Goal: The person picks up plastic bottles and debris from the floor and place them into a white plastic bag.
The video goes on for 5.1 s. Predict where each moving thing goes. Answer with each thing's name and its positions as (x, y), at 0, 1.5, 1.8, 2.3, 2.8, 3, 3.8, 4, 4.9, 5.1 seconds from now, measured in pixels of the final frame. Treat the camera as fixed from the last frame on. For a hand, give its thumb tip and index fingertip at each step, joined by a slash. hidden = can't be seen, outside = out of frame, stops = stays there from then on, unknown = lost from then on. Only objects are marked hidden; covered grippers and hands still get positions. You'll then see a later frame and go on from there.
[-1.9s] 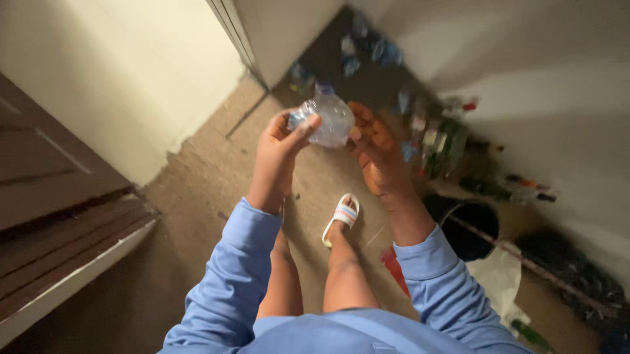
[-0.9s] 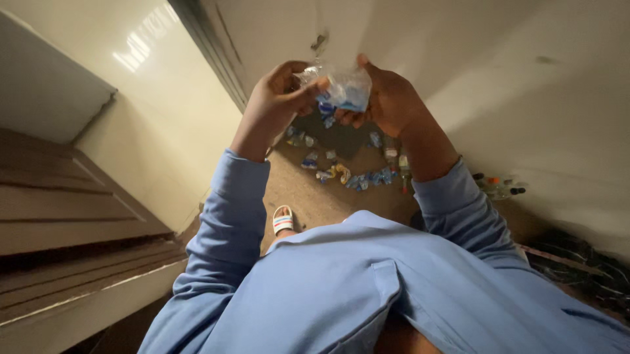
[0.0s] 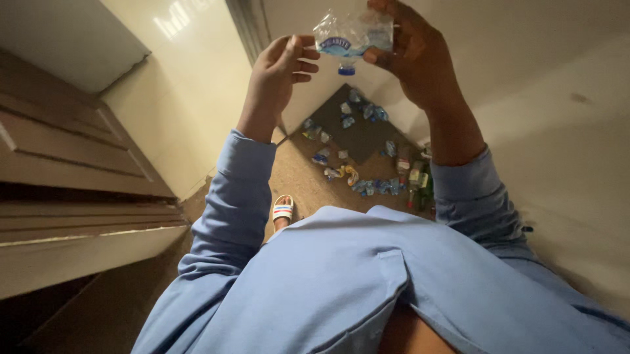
crushed clear plastic bottle: (352, 39) (470, 165) (498, 227) outside outside outside hidden hidden outside outside
left hand: (294, 40)/(314, 42) (426, 161)/(434, 146) (466, 200)/(464, 199) (521, 343)/(516, 335) outside outside outside outside outside/(503, 334) outside/(506, 344)
right hand: (365, 58)/(375, 2) (456, 180)/(499, 152) (479, 235)/(518, 208) outside outside outside outside outside outside outside

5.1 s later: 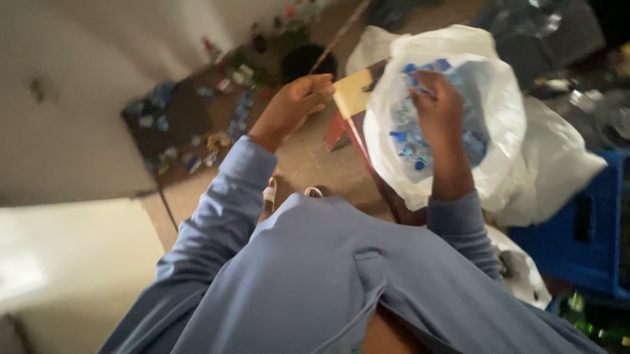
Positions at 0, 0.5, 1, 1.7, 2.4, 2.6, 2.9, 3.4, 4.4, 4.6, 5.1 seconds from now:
left hand: (329, 91)/(331, 79) (317, 89)/(311, 79) (272, 115)/(268, 106) (123, 170)/(131, 157) (151, 140)/(160, 128) (167, 124)/(174, 115) (196, 97)/(199, 89) (212, 90)/(215, 85) (203, 77)/(211, 77) (207, 83)/(215, 82) (211, 86)/(219, 87)
right hand: (409, 93)/(416, 76) (411, 71)/(411, 54) (362, 73)/(360, 60) (265, 99)/(261, 87) (275, 88)/(274, 77) (286, 70)/(284, 60) (290, 42)/(287, 33) (292, 46)/(299, 45) (264, 77)/(265, 75) (265, 81)/(266, 79) (263, 87)/(263, 85)

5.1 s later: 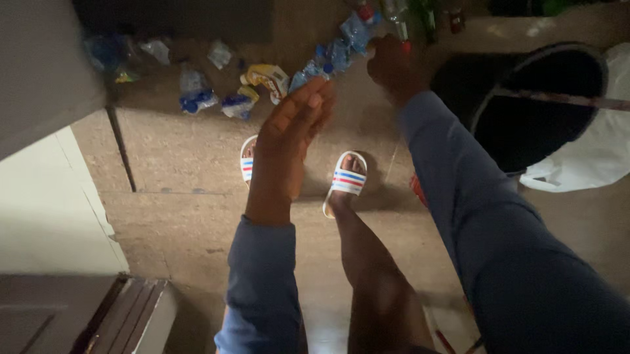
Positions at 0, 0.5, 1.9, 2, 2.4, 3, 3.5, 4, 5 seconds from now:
crushed blue-labelled Bigi bottle: (355, 32) (355, 32) (366, 47) (363, 47) (373, 20) hidden hidden hidden hidden
blue bottle cap: hidden (387, 25) (370, 67) (371, 66) (392, 63) hidden hidden hidden hidden
left hand: (312, 102)/(319, 82) (316, 103)/(323, 83) (308, 96)/(318, 76) (306, 100)/(314, 79) (316, 140)/(323, 107) unknown
right hand: (366, 54)/(368, 47) (364, 57)/(365, 50) (370, 62)/(367, 54) (369, 65)/(366, 55) (383, 73)/(385, 53) unknown

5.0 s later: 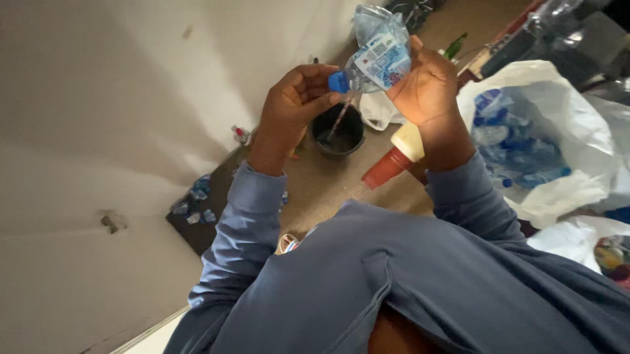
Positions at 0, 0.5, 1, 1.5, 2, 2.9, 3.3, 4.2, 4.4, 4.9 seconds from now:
crushed blue-labelled Bigi bottle: (379, 51) (423, 4) outside outside outside outside outside outside outside outside
blue bottle cap: (339, 83) (382, 44) (407, 41) (412, 33) (435, 18) (424, 11) (417, 10) (412, 17) (412, 19) (414, 23)
left hand: (338, 96)/(335, 69) (381, 58)/(374, 33) (408, 48)/(393, 16) (399, 7)/outside (412, 6)/outside outside outside outside outside outside
right hand: (421, 42)/(398, 33) (468, 16)/(437, 19) outside outside (452, 13)/(433, 16) (430, 14)/(427, 9) (421, 13)/(406, 20) (417, 27)/(403, 26) (411, 29)/(405, 30) (400, 32)/(420, 21)

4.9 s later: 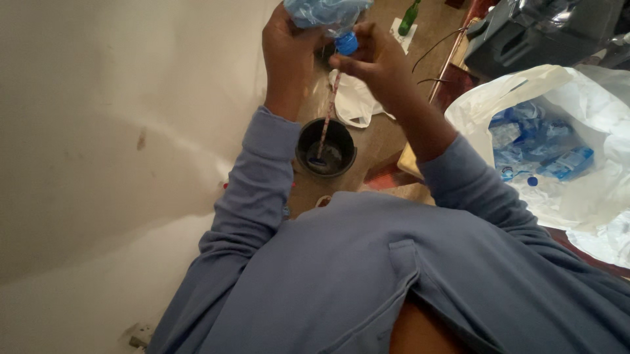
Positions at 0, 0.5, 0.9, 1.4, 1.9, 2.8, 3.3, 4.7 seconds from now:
crushed blue-labelled Bigi bottle: (328, 12) (330, 15) (335, 16) (345, 16) (342, 18) (345, 34) (353, 47) (341, 24)
blue bottle cap: (346, 43) (345, 46) (349, 48) (355, 47) (362, 51) (391, 74) (401, 87) (382, 56)
left hand: (323, 23)/(317, 3) (328, 27)/(320, 6) (328, 25)/(323, 11) (335, 25)/(331, 9) (341, 23)/(334, 16) (338, 29)/(331, 26) (335, 38)/(334, 33) (349, 36)/(339, 23)
right hand: (336, 57)/(354, 38) (340, 62)/(350, 52) (360, 54)/(349, 49) (364, 56)/(353, 49) (350, 62)/(377, 46) (380, 82)/(402, 67) (390, 95)/(410, 78) (373, 70)/(393, 51)

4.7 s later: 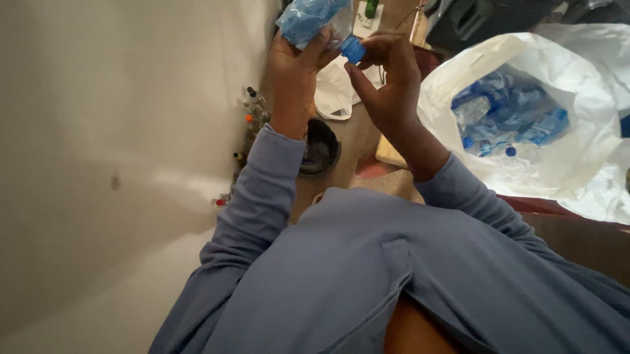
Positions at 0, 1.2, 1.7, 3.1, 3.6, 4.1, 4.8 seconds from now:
crushed blue-labelled Bigi bottle: (315, 20) hidden outside (374, 6) (374, 9) (390, 5) (381, 21)
blue bottle cap: (354, 51) (487, 77) (452, 73) (405, 48) (408, 46) (411, 45) (402, 56)
left hand: (322, 32)/(314, 18) outside outside (376, 35)/(369, 21) (389, 34)/(378, 19) (386, 20)/outside (376, 30)/(374, 17)
right hand: (348, 66)/(365, 47) (485, 80)/(490, 73) (449, 78)/(459, 67) (401, 53)/(410, 48) (408, 48)/(412, 63) (407, 52)/(415, 56) (432, 49)/(412, 71)

